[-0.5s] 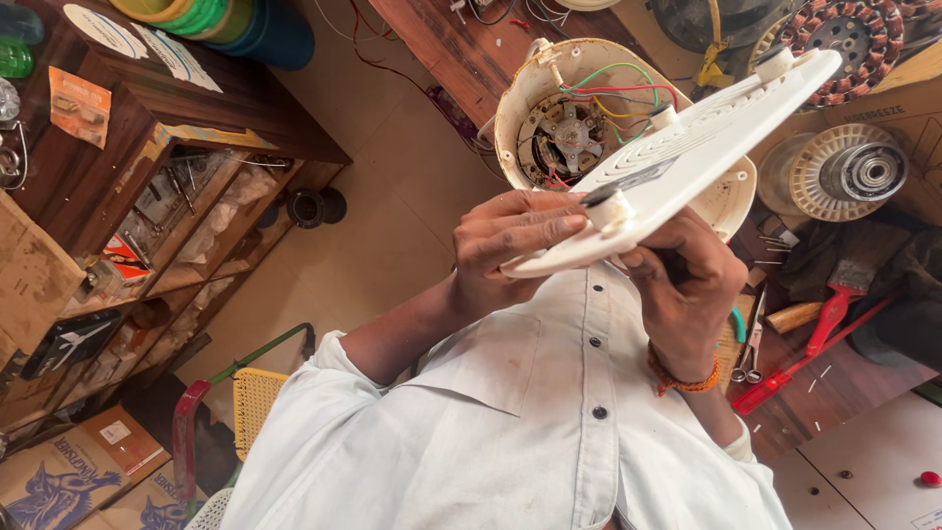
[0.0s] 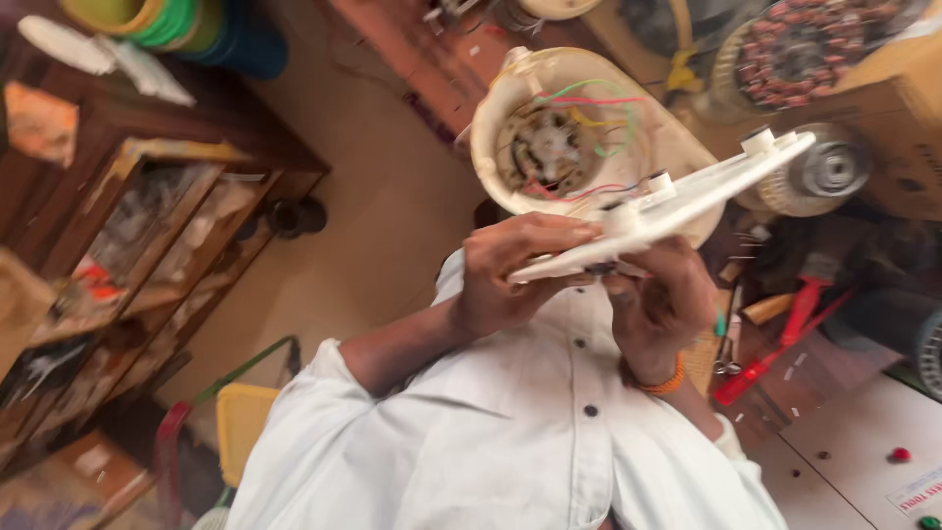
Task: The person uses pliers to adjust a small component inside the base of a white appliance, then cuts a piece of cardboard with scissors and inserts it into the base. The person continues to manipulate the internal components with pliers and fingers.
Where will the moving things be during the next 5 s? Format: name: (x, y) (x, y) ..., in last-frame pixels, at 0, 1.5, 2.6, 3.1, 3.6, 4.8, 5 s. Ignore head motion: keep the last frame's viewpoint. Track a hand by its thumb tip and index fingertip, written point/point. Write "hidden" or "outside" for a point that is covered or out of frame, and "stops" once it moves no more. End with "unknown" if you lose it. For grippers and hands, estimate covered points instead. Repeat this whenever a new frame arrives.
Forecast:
white plastic base cover: (665, 206) (670, 165) (679, 170) (696, 183) (678, 183) (678, 178) (682, 170)
left hand: (589, 277)/(586, 231) (601, 241)/(589, 194) (604, 251)/(591, 204) (624, 271)/(625, 218) (598, 259)/(610, 217) (596, 253)/(598, 214) (603, 252)/(595, 210)
right hand: (603, 268)/(631, 247) (635, 232)/(659, 215) (646, 248)/(649, 235) (649, 273)/(656, 250) (645, 263)/(664, 254) (637, 254)/(653, 251) (645, 243)/(648, 242)

